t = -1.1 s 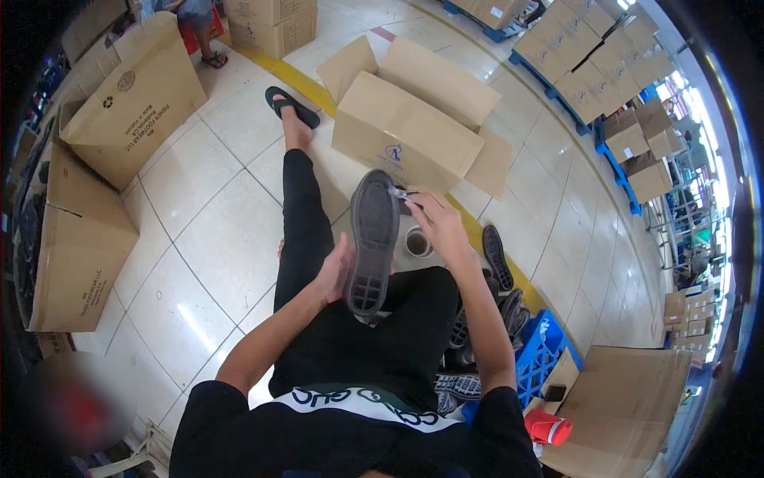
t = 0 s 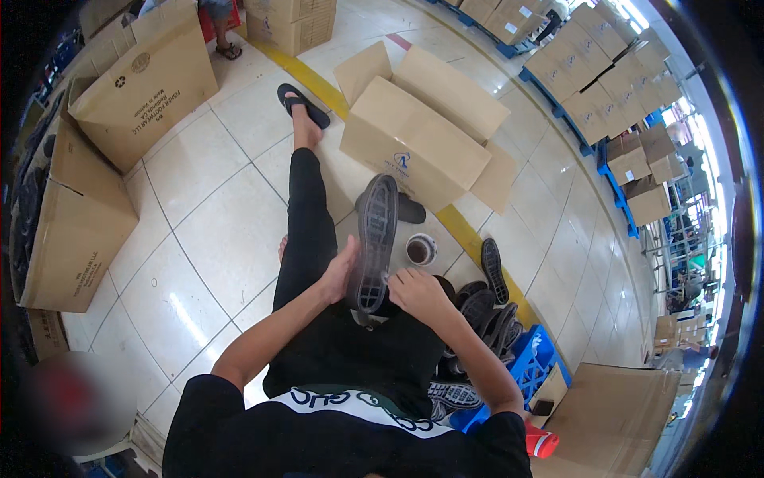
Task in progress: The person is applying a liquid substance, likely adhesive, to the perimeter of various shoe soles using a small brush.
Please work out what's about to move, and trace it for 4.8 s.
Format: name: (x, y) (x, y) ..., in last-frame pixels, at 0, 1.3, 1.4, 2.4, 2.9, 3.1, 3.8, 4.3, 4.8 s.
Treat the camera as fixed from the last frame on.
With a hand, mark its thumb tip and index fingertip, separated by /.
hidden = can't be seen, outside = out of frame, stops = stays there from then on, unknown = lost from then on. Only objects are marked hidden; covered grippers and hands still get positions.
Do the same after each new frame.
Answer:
dark gray shoe sole: (374, 244) (368, 239) (368, 240) (355, 236) (398, 257) (489, 336) (443, 382) stops
small applicator brush: hidden (373, 287) (376, 277) (370, 285) (473, 311) (508, 390) (485, 438) (486, 409) (465, 449)
left hand: (351, 234)/(380, 242) (341, 229)/(376, 234) (341, 229)/(376, 235) (327, 225)/(365, 227) (387, 236)/(411, 257) (500, 315)/(497, 337) (467, 386)/(451, 371) (428, 340)/(441, 329) (344, 114)/(355, 110)
right hand: (394, 291)/(394, 280) (386, 310)/(383, 300) (388, 299)/(385, 289) (384, 307)/(380, 299) (479, 328)/(476, 325) (507, 405)/(506, 401) (477, 451)/(480, 443) (481, 421)/(480, 414) (464, 459)/(460, 458)

